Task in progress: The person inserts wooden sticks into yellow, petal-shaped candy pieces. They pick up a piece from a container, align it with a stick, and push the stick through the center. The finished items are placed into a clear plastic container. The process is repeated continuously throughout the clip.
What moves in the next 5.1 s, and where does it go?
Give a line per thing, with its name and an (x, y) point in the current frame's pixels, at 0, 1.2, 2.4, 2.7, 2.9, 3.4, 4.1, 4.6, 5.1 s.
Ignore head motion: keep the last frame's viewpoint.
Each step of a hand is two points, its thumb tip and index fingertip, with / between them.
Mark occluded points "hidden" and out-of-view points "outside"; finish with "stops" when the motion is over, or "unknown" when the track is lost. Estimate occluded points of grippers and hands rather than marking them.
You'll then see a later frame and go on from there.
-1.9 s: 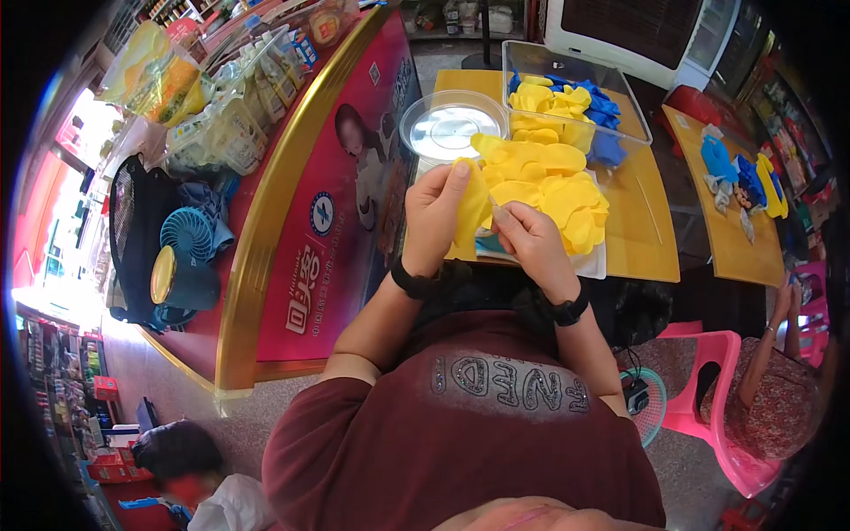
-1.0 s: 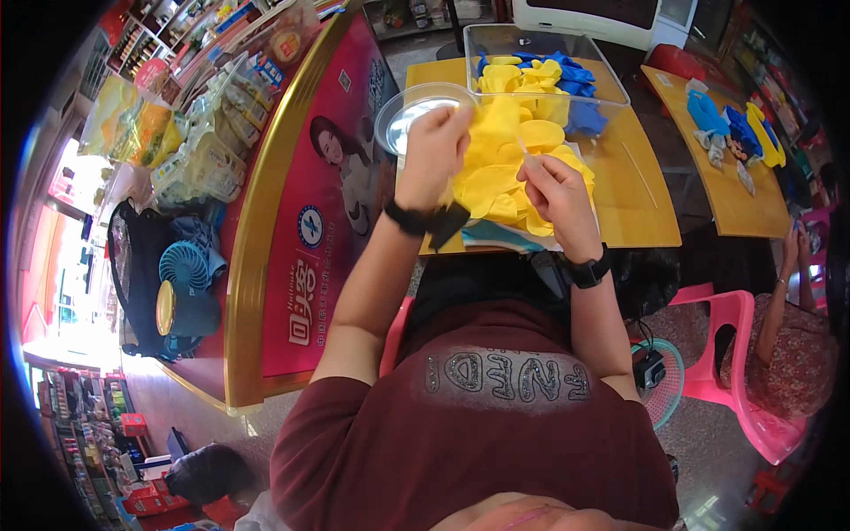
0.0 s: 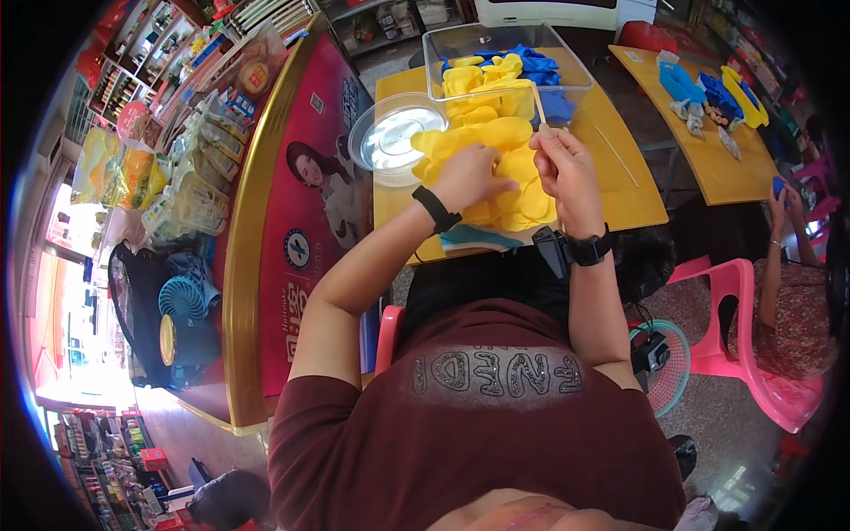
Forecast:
thin wooden stick: (541, 112) (525, 137) (493, 151) (485, 153) (478, 162) (495, 149) (484, 158) (478, 176) (478, 175)
yellow petal-shaped piece: (502, 182) (466, 162) (471, 172) (463, 168) (462, 173) (467, 176) (459, 171) (453, 182) (454, 200)
left hand: (510, 178)/(496, 163) (459, 160)/(447, 144) (471, 174)/(463, 153) (463, 173)/(454, 148) (464, 173)/(458, 145) (443, 165)/(452, 151) (456, 172)/(446, 151) (441, 168)/(438, 145) (454, 181)/(447, 160)
right hand: (547, 130)/(535, 148) (497, 156)/(509, 152) (482, 171)/(481, 173) (471, 177)/(476, 188) (466, 182)/(472, 193) (483, 170)/(486, 178) (471, 180)/(473, 183) (462, 193)/(466, 195) (460, 193)/(472, 200)

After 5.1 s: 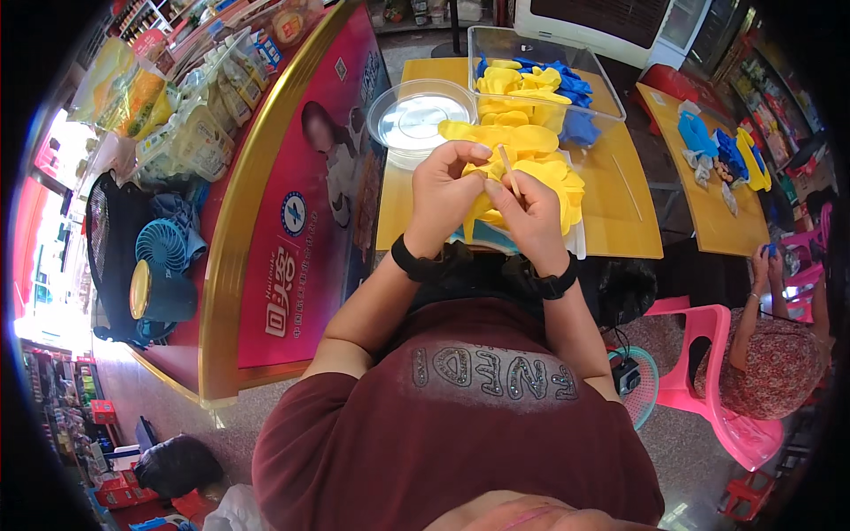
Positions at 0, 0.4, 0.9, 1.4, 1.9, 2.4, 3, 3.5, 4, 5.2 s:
thin wooden stick: (510, 175) (547, 188) (543, 194) (551, 173) (558, 157) (534, 157) (529, 167) (530, 169) (579, 170) (550, 174)
yellow petal-shaped piece: (481, 194) (501, 222) (486, 211) (498, 196) (495, 173) (493, 184) (493, 160) (462, 144) (422, 105) (422, 105)
left hand: (483, 175)/(482, 153) (495, 195)/(491, 185) (491, 183)/(490, 187) (482, 161)/(482, 164) (470, 150)/(481, 146) (505, 191)/(503, 168) (492, 175)/(489, 171) (459, 151)/(457, 148) (447, 123)/(441, 117) (452, 138)/(442, 116)
right hand: (490, 188)/(497, 199) (521, 189)/(514, 205) (512, 197)/(507, 211) (527, 171)/(520, 188) (533, 160)/(525, 175) (513, 168)/(512, 186) (493, 182)/(506, 176) (504, 184)/(509, 178) (551, 171)/(551, 169) (512, 182)/(514, 189)

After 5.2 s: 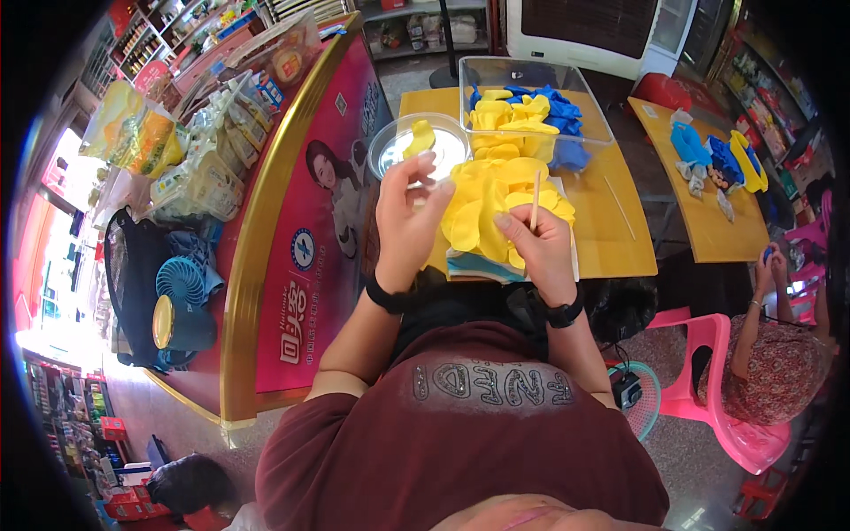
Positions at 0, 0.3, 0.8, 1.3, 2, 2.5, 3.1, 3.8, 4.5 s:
thin wooden stick: (535, 208) (496, 234) (515, 232) (510, 226) (522, 222) (518, 212) (514, 215) (504, 217) (514, 218)
yellow petal-shaped piece: (497, 228) (471, 223) (471, 236) (478, 224) (482, 229) (478, 223) (482, 224) (466, 218) (476, 219)
left hand: (442, 182)/(431, 162) (476, 229)/(477, 222) (465, 231)/(459, 224) (475, 210)/(473, 183) (467, 214)/(476, 188) (493, 229)/(486, 197) (489, 225)/(485, 199) (460, 216)/(458, 194) (470, 221)/(462, 193)
right hand: (499, 220)/(502, 225) (468, 244)/(479, 244) (492, 225)/(485, 228) (488, 228)/(486, 241) (492, 224)/(493, 224) (487, 224)/(488, 218) (494, 220)/(492, 217) (477, 226)/(479, 220) (485, 222)/(486, 219)

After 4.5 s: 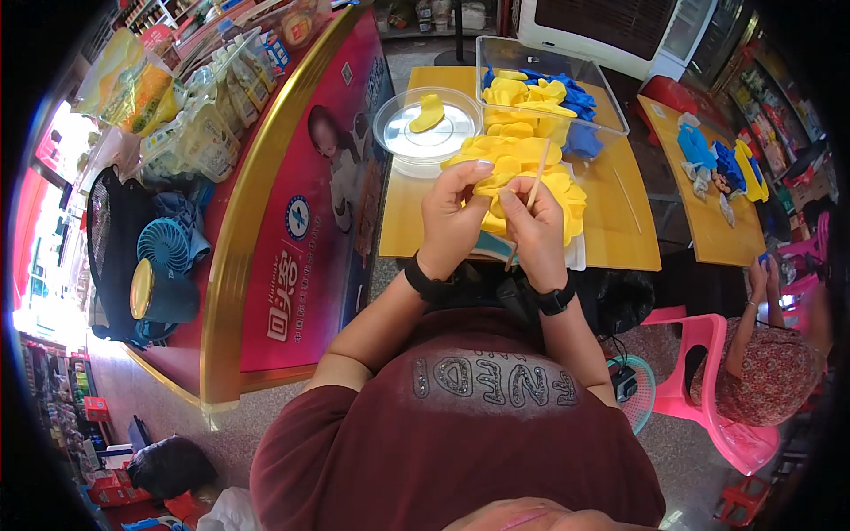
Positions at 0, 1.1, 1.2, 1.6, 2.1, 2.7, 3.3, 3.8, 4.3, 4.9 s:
thin wooden stick: (533, 194) (551, 199) (550, 198) (545, 202) (536, 185) (505, 199) (520, 190) (519, 189) (508, 192) (493, 197)
yellow petal-shaped piece: (493, 192) (506, 200) (506, 200) (501, 211) (479, 175) (483, 187) (498, 192) (499, 194) (486, 194) (468, 191)
left hand: (484, 194)/(480, 164) (504, 200)/(512, 175) (503, 198)/(508, 175) (491, 193)/(502, 176) (463, 169)/(463, 161) (479, 178)/(484, 171) (496, 190)/(493, 205) (495, 189)/(497, 195) (479, 180)/(487, 187) (459, 169)/(473, 170)
right hand: (503, 195)/(503, 193) (526, 188)/(528, 178) (525, 188)/(528, 178) (520, 192)/(523, 178) (512, 193)/(512, 180) (504, 206)/(502, 204) (514, 199)/(509, 198) (516, 201)/(510, 202) (508, 196)/(499, 209) (493, 202)/(486, 213)

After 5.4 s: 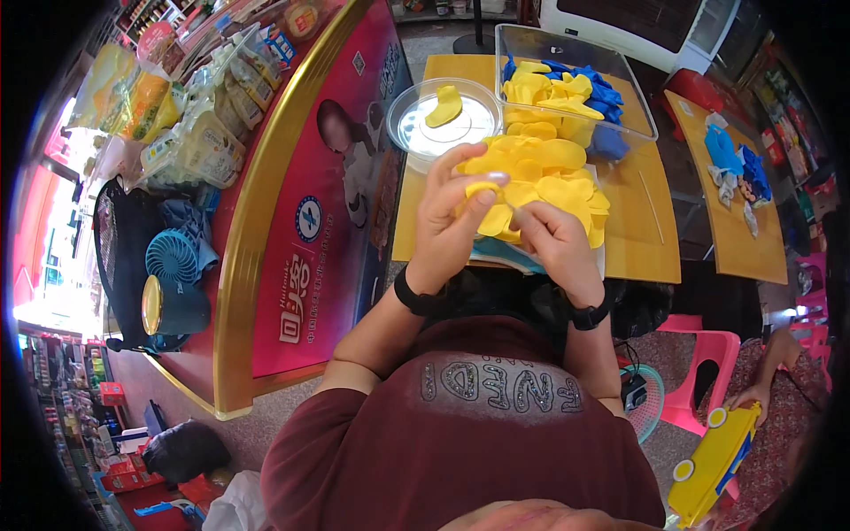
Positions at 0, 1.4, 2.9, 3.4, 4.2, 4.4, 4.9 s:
thin wooden stick: (513, 208) (509, 193) (528, 203) (518, 209) (525, 205) (523, 205) (531, 208)
yellow petal-shaped piece: (491, 210) (455, 210) (507, 219) (489, 206) (492, 210) (495, 215) (508, 227)
left hand: (488, 194)/(501, 185) (443, 168)/(435, 150) (514, 208)/(527, 202) (481, 188)/(495, 184) (489, 185)/(499, 177) (490, 190)/(502, 186) (512, 206)/(519, 202)

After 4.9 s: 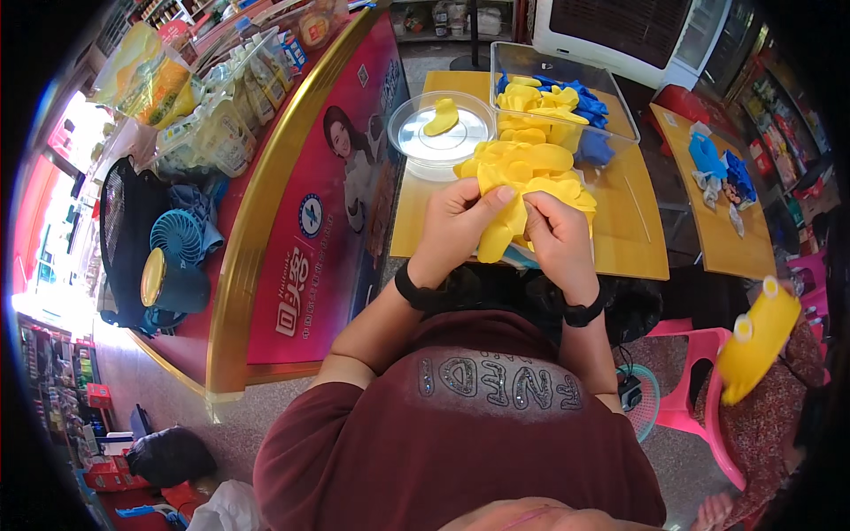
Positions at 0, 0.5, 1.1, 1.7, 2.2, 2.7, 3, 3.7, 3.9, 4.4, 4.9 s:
thin wooden stick: (523, 198) (523, 193) (524, 196) (516, 199) (513, 204) (513, 203) (509, 209) (521, 195) (513, 200) (514, 197) (507, 199)
yellow petal-shaped piece: (502, 215) (502, 209) (499, 203) (486, 209) (486, 212) (492, 214) (481, 202) (493, 201) (493, 211) (494, 209) (480, 200)
left hand: (505, 193)/(512, 192) (510, 193)/(517, 190) (490, 180)/(496, 182) (470, 173)/(477, 173) (483, 175)/(489, 178) (493, 184)/(498, 181) (479, 174)/(487, 167) (487, 174)/(497, 178) (489, 179)/(500, 183) (486, 178)/(501, 181) (466, 170)/(486, 172)
right hand: (523, 212)/(521, 209) (520, 210)/(515, 209) (523, 203)/(517, 208) (514, 206)/(508, 212) (517, 213)/(516, 212) (509, 214)/(505, 212) (512, 214)/(508, 219) (520, 206)/(517, 203) (515, 209)/(511, 205) (513, 206)/(510, 206) (506, 204)/(496, 219)

